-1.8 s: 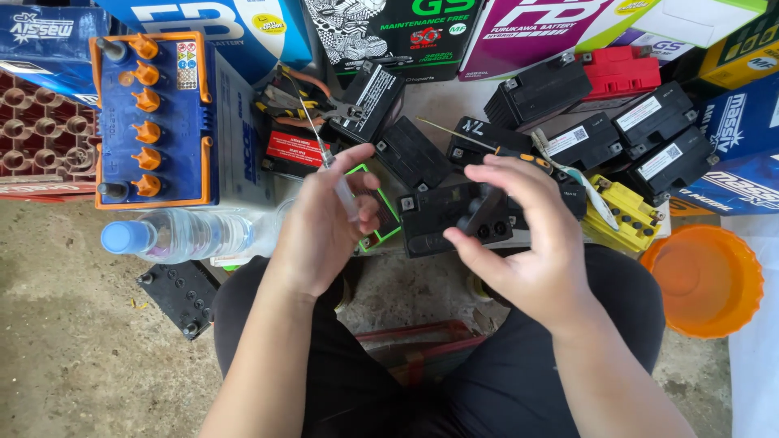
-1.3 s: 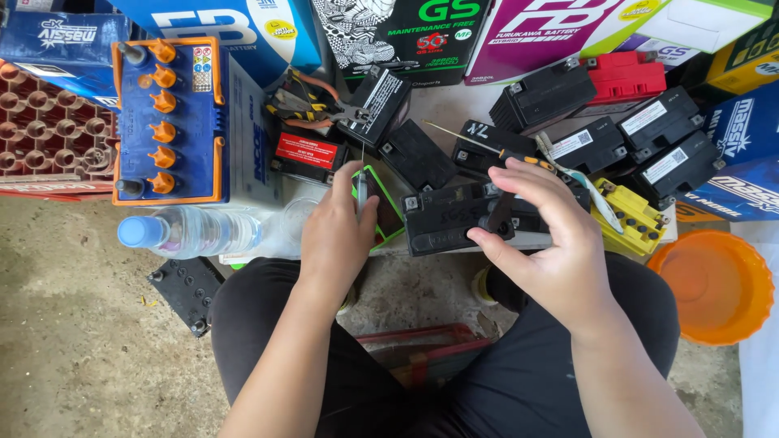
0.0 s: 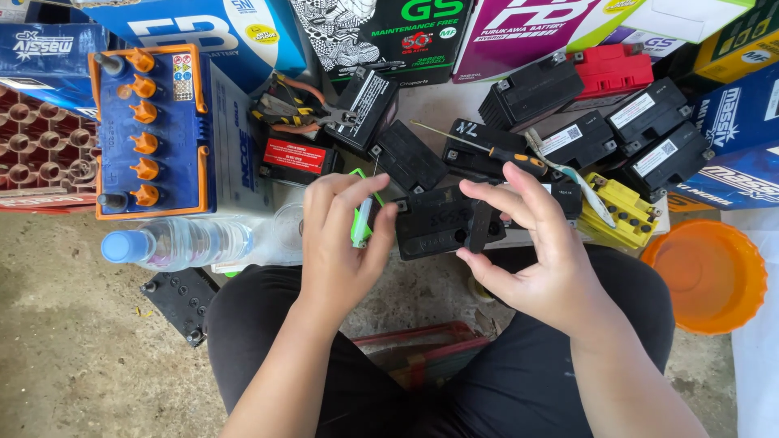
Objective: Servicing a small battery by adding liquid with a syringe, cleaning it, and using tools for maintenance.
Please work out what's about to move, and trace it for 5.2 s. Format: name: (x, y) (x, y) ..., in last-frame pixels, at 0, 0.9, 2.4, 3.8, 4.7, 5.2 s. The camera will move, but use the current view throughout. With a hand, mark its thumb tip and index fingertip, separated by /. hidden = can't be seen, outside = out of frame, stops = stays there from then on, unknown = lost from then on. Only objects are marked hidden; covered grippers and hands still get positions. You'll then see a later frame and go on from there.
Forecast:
black battery cap strip: (480, 226) (447, 238) (480, 234) hidden hidden hidden
small black battery: (441, 221) (441, 221) (448, 218) (454, 215) (456, 213) (451, 216)
left hand: (391, 209)/(381, 176) (439, 256)/(431, 219) (453, 247)/(446, 187) (464, 240)/(444, 179) (471, 236)/(434, 164) (462, 237)/(423, 166)
right hand: (467, 262)/(506, 168) (454, 264)/(456, 230) (495, 244)/(483, 216) (501, 226)/(495, 167) (501, 230)/(485, 170) (489, 230)/(495, 165)

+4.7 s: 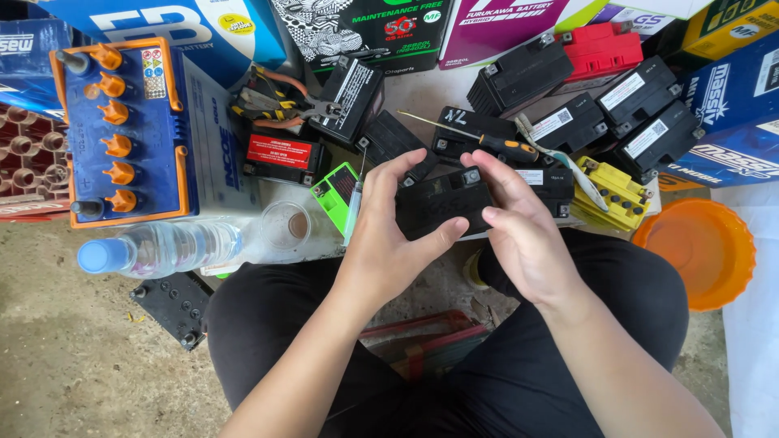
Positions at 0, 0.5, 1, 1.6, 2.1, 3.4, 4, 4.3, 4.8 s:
small black battery: (443, 204) (438, 207) (437, 207) (436, 209) (433, 209) (429, 205) (348, 192) (342, 193) (368, 204)
small black battery: hidden hidden hidden hidden hidden hidden (412, 219) (415, 218) (439, 276)
left hand: (460, 227)/(418, 154) (450, 228)/(407, 156) (458, 227)/(393, 157) (412, 221)/(381, 160) (413, 224)/(395, 179) (436, 253)/(385, 157) (374, 237)/(294, 177) (364, 240)/(283, 180) (394, 251)/(321, 187)
right hand: (490, 220)/(471, 158) (477, 219)/(481, 152) (446, 215)/(456, 152) (474, 206)/(468, 154) (467, 209)/(472, 152) (439, 251)/(460, 142) (426, 251)/(416, 184) (419, 248)/(411, 191) (438, 301)/(432, 248)

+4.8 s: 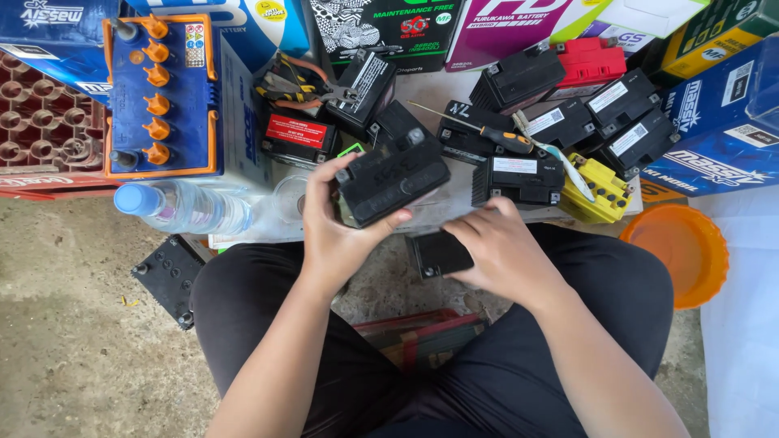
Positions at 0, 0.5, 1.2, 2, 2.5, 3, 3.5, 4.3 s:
small black battery: (392, 174) (453, 204) (455, 208) (425, 222) (435, 230) (415, 214) hidden hidden
small black battery: (448, 253) (500, 284) (528, 264) (490, 208) (483, 203) (462, 207) (463, 197) (474, 192)
left hand: (413, 220)/(349, 157) (458, 238)/(427, 180) (443, 240)/(433, 188) (453, 239)/(427, 193) (455, 241)/(427, 188) (449, 259)/(411, 223) (433, 238)/(416, 208) (429, 243)/(417, 174)
right hand: (445, 279)/(442, 227) (507, 313)/(502, 256) (533, 294)/(540, 232) (488, 244)/(506, 181) (479, 235)/(492, 177) (455, 235)/(458, 180) (457, 229)/(460, 171) (474, 233)/(501, 134)

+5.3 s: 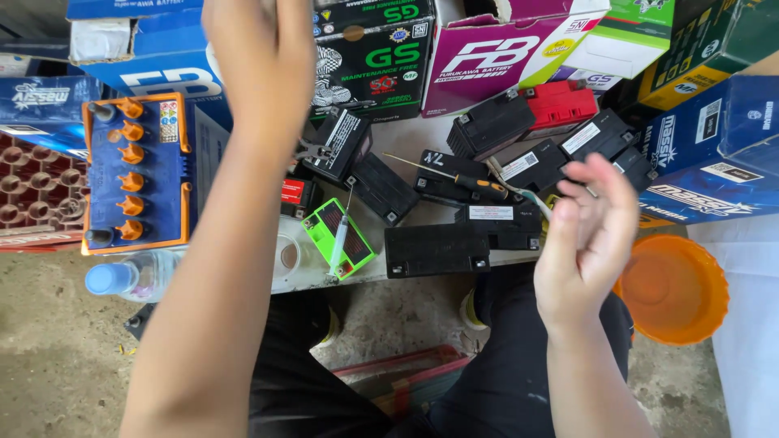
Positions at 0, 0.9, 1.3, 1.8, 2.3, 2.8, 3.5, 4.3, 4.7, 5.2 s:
small black battery: (437, 249) (387, 256) (418, 250) (418, 251) (418, 250) (410, 252) (411, 249) (461, 250) (474, 246) (477, 248)
white checkered cloth: hidden (401, 229) (454, 224) (453, 234) (454, 259) (437, 269) (434, 268) (393, 252) (401, 249) (403, 237)
right hand: (560, 204)/(591, 163) (393, 257)/(411, 224) (443, 246)/(458, 223) (444, 259)/(455, 235) (444, 274)/(459, 264) (434, 287)/(447, 277) (432, 283)/(449, 270) (386, 285)/(394, 260) (398, 278)/(411, 259) (402, 263)/(407, 233)

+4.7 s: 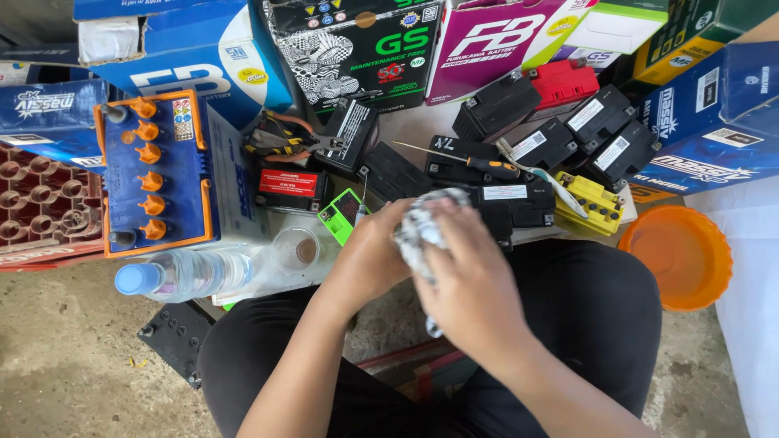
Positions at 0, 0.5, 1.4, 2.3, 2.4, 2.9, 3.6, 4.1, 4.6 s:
small black battery: (493, 223) (496, 224) (458, 227) (454, 230) (449, 233) (451, 224) (455, 232) (461, 233) (461, 224)
white checkered cloth: (422, 230) (423, 219) (495, 263) (504, 227) (494, 231) (500, 238) (538, 178) (394, 3) hidden
left hand: (424, 266)/(425, 209) (428, 267)/(426, 211) (444, 269)/(436, 200) (444, 267)/(423, 187) (436, 268)/(422, 182) (433, 251)/(408, 188) (496, 288)/(397, 197) (474, 282)/(411, 192) (491, 280)/(413, 186)
right hand: (422, 259)/(432, 239) (424, 244)/(428, 214) (521, 224)/(504, 221) (509, 196)/(496, 196) (488, 212)/(482, 210) (512, 188)/(502, 204) (582, 124)/(549, 132) (451, 5)/outside (480, 172)/(478, 151)

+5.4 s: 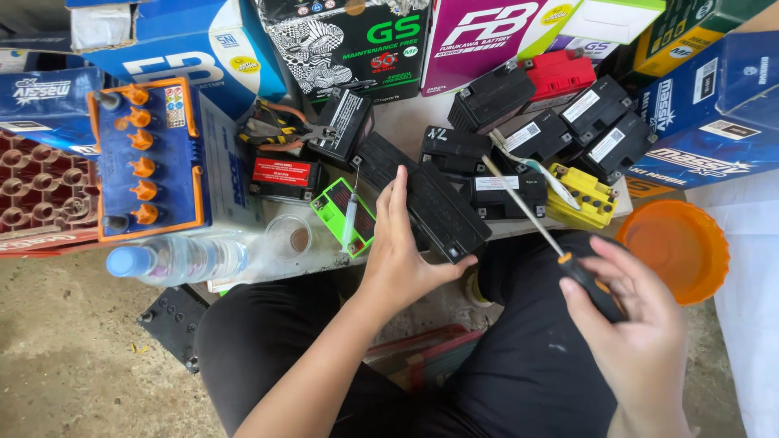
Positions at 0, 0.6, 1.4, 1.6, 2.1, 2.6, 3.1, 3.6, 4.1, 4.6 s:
black and orange screwdriver: (566, 259) (642, 314) (585, 285) (568, 282) (539, 273) (548, 295) (517, 243) (585, 281) (556, 221) (569, 236)
left hand: (471, 262)/(398, 169) (453, 263)/(413, 160) (464, 262)/(425, 171) (461, 264)/(425, 175) (460, 267)/(424, 176) (458, 267)/(421, 174) (458, 267)/(418, 171) (457, 266)/(397, 168) (479, 260)/(393, 180) (447, 262)/(422, 173)
right hand: (567, 293)/(599, 244) (670, 338)/(720, 308) (583, 291)/(699, 273) (570, 293)/(673, 269) (537, 282)/(590, 236) (552, 299)/(624, 306) (512, 253)/(518, 228) (605, 286)/(688, 266) (576, 226)/(642, 228) (583, 256)/(636, 248)

